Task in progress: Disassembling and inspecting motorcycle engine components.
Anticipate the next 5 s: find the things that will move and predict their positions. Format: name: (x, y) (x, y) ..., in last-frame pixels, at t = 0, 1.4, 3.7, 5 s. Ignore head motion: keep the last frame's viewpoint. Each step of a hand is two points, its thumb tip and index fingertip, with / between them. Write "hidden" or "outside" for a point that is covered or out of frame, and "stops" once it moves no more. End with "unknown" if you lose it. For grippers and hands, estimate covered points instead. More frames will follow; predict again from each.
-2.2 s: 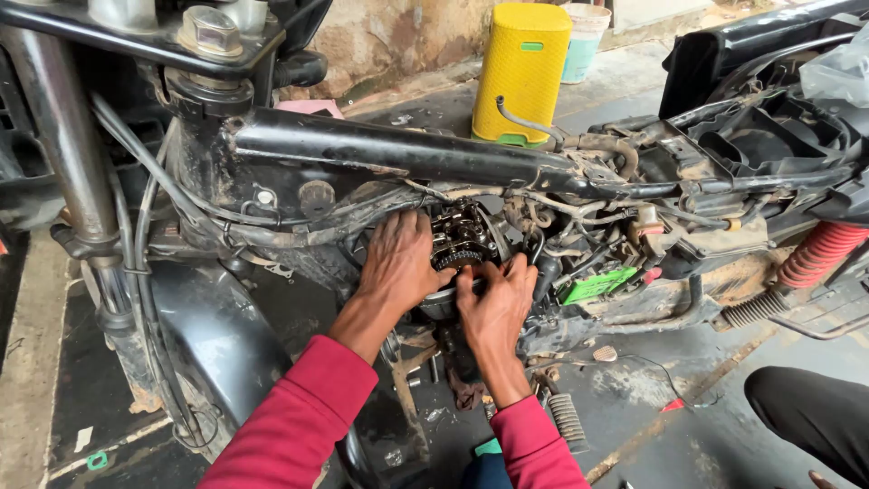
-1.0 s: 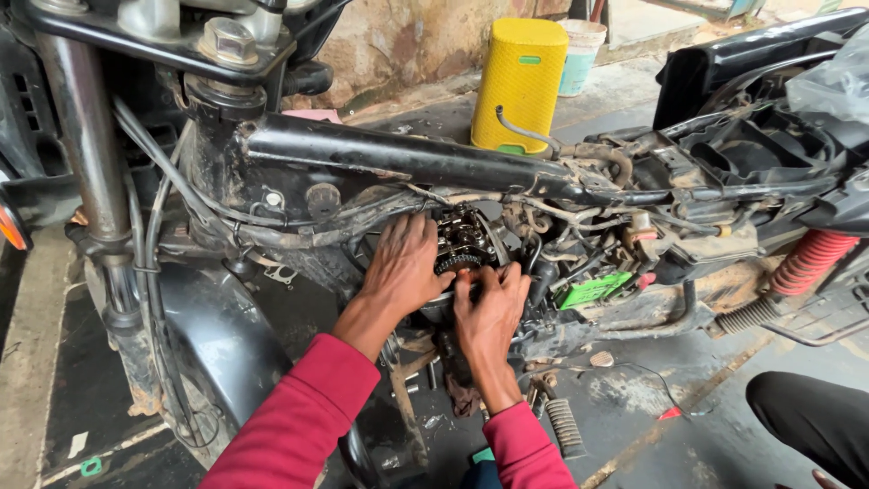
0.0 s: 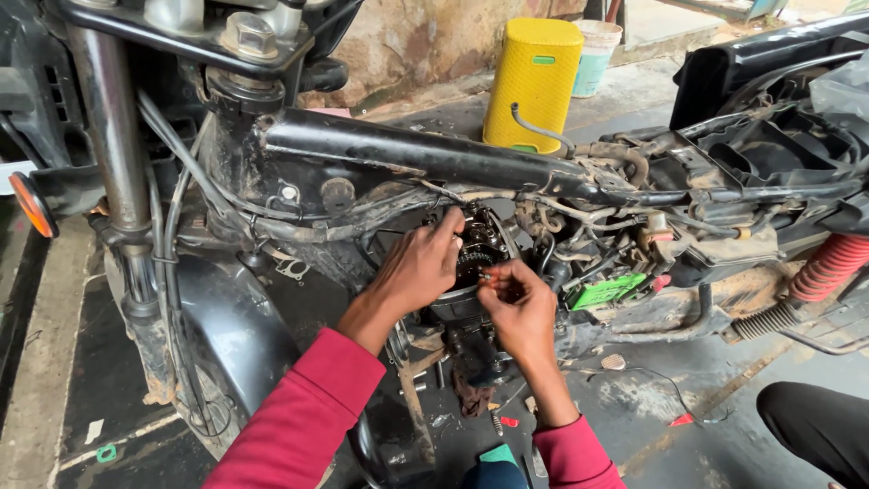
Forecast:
left hand: (455, 241)/(458, 221) (461, 283)/(472, 224) (506, 315)/(480, 273) (468, 306)/(469, 240)
right hand: (485, 288)/(488, 277) (479, 287)/(487, 274) (727, 353)/(732, 345) (489, 306)/(491, 298)

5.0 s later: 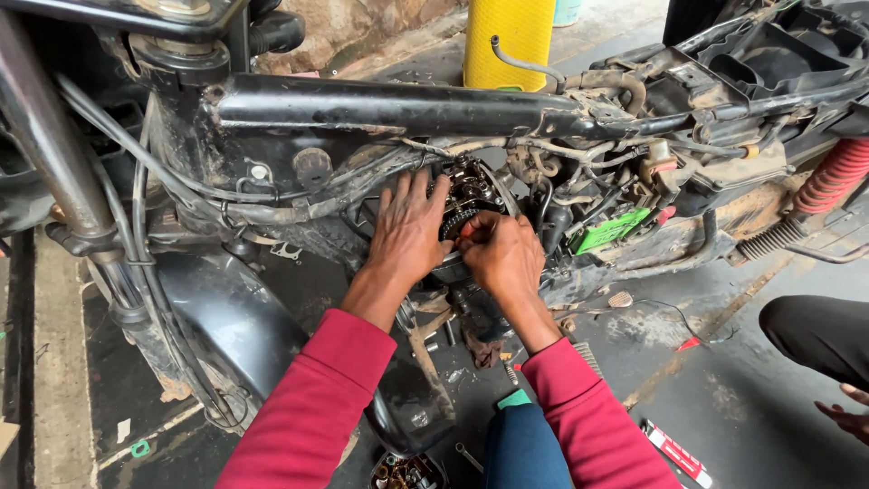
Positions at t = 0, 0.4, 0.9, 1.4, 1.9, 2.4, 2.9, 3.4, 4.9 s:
left hand: (446, 246)/(442, 177) (445, 244)/(442, 175) (443, 234)/(444, 167) (439, 237)/(446, 169) (442, 231)/(448, 170) (447, 226)/(458, 171) (454, 220)/(478, 187) (449, 215)/(470, 200) (421, 232)/(445, 223)
right hand: (467, 245)/(469, 236) (463, 244)/(467, 235) (458, 236)/(469, 231) (455, 241)/(470, 239) (457, 235)/(468, 233) (462, 229)/(471, 230) (463, 216)/(470, 214) (461, 225)/(465, 219) (454, 243)/(453, 232)

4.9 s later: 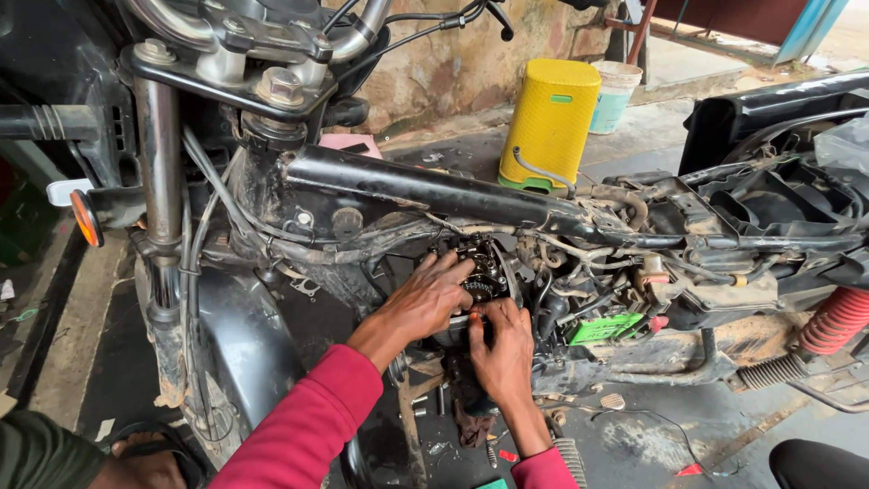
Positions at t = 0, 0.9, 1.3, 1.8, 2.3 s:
left hand: (446, 306)/(469, 302) (449, 315)/(470, 301) (444, 316)/(473, 269) (456, 304)/(456, 290) (458, 300)/(458, 288)
right hand: (476, 321)/(476, 311) (459, 316)/(470, 314) (454, 319)/(466, 316) (457, 313)/(468, 311) (463, 308)/(473, 311)

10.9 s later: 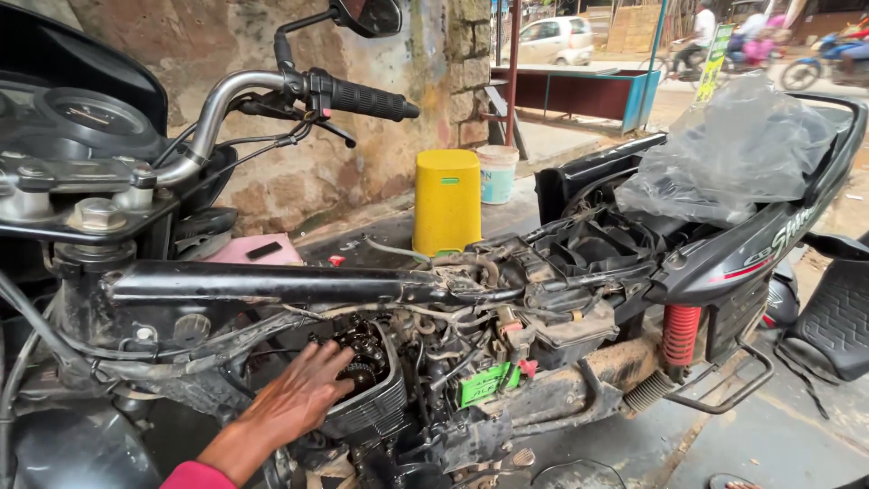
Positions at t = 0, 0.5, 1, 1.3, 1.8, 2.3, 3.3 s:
left hand: (328, 388)/(351, 383) (333, 398)/(349, 383) (331, 401)/(351, 386) (286, 428)/(289, 403) outside/(294, 481) outside/(290, 472) outside/(280, 483)

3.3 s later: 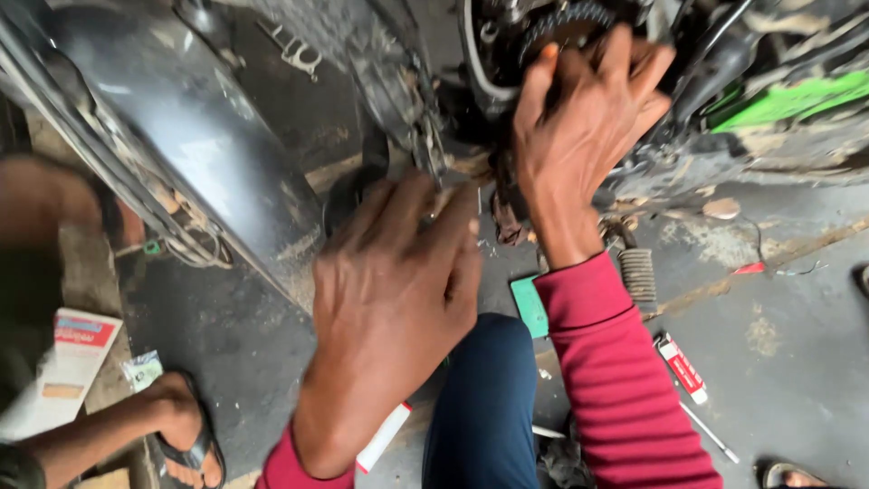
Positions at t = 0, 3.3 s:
left hand: (463, 236)/(469, 189) (458, 486)/(443, 467)
right hand: (545, 71)/(559, 71) (534, 264)/(525, 256)

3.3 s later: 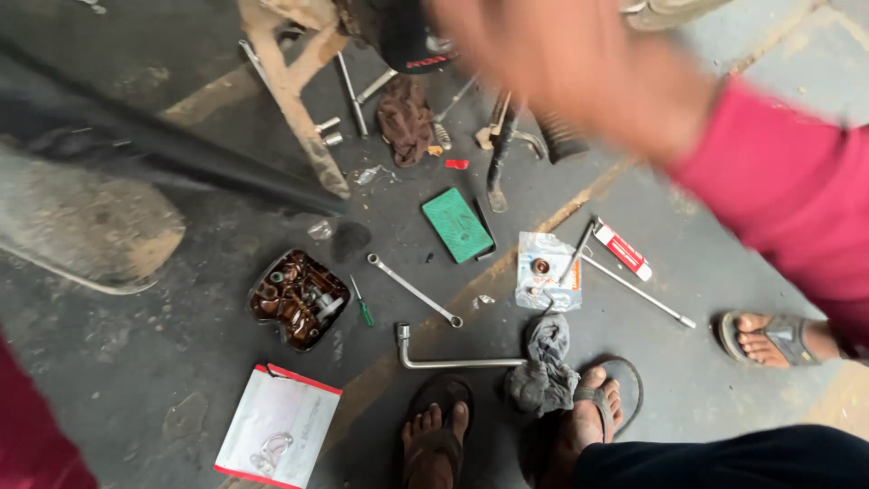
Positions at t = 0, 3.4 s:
L-shaped steel socket wrench: (455, 363) outside
left hand: (456, 422)/(433, 411) outside
right hand: (458, 34)/(439, 20) (566, 108)/(577, 43)

